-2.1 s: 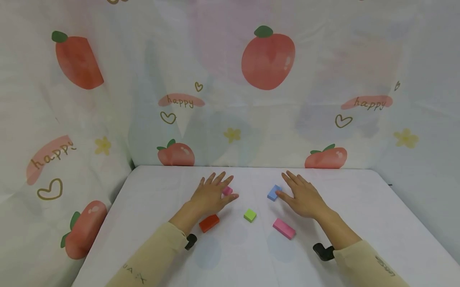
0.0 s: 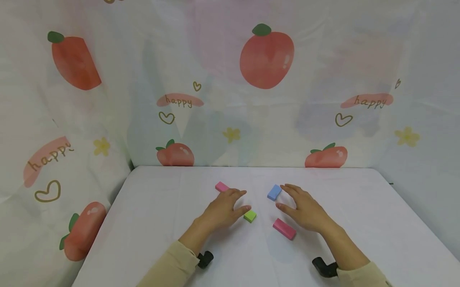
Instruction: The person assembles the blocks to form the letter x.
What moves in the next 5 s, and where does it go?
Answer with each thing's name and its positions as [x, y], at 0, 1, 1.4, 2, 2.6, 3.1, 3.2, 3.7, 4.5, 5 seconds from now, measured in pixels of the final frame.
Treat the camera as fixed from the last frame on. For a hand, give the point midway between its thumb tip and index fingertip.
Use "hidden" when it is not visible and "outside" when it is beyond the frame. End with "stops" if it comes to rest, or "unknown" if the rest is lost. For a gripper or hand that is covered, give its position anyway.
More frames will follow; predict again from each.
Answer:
left hand: [256, 199] [261, 204] [261, 205] [261, 209] stops
right hand: [286, 195] [284, 203] [283, 209] [283, 215] [285, 223] [285, 225] stops

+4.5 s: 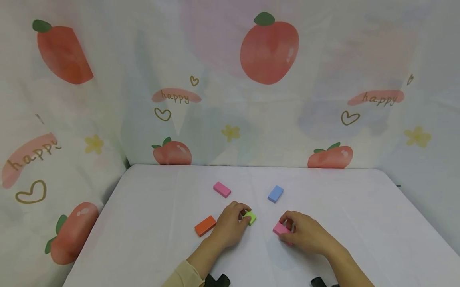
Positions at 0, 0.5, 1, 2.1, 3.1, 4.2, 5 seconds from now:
pink rectangular block: [282, 232] [281, 232] [280, 232] [277, 231] [274, 231] [273, 231] [270, 230]
right hand: [287, 231] [286, 231] [284, 231] [281, 231] [279, 229] [277, 229] [274, 227]

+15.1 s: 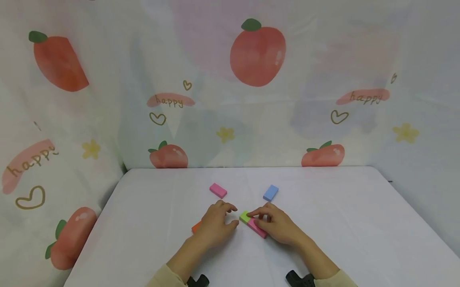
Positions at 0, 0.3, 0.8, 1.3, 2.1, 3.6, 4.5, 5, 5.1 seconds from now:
orange rectangular block: [196, 228] [196, 228] [196, 228] [196, 228] [204, 224] [209, 225] [213, 225] stops
left hand: [245, 215] [239, 216] [231, 217] [222, 218] [215, 222] [221, 225] [225, 225] stops

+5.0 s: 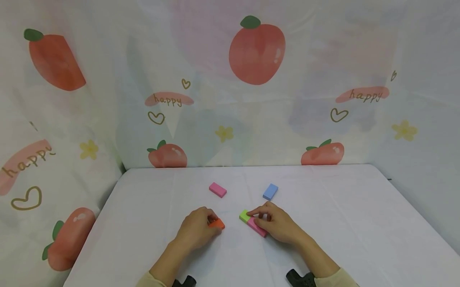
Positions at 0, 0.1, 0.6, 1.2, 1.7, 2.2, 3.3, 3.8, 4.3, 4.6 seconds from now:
orange rectangular block: [216, 226] [216, 226] [218, 226] [220, 226] [222, 225] [223, 225] [227, 225] [227, 225] stops
left hand: [227, 225] [228, 225] [229, 225] [230, 225] [233, 225] [234, 225] [238, 225] stops

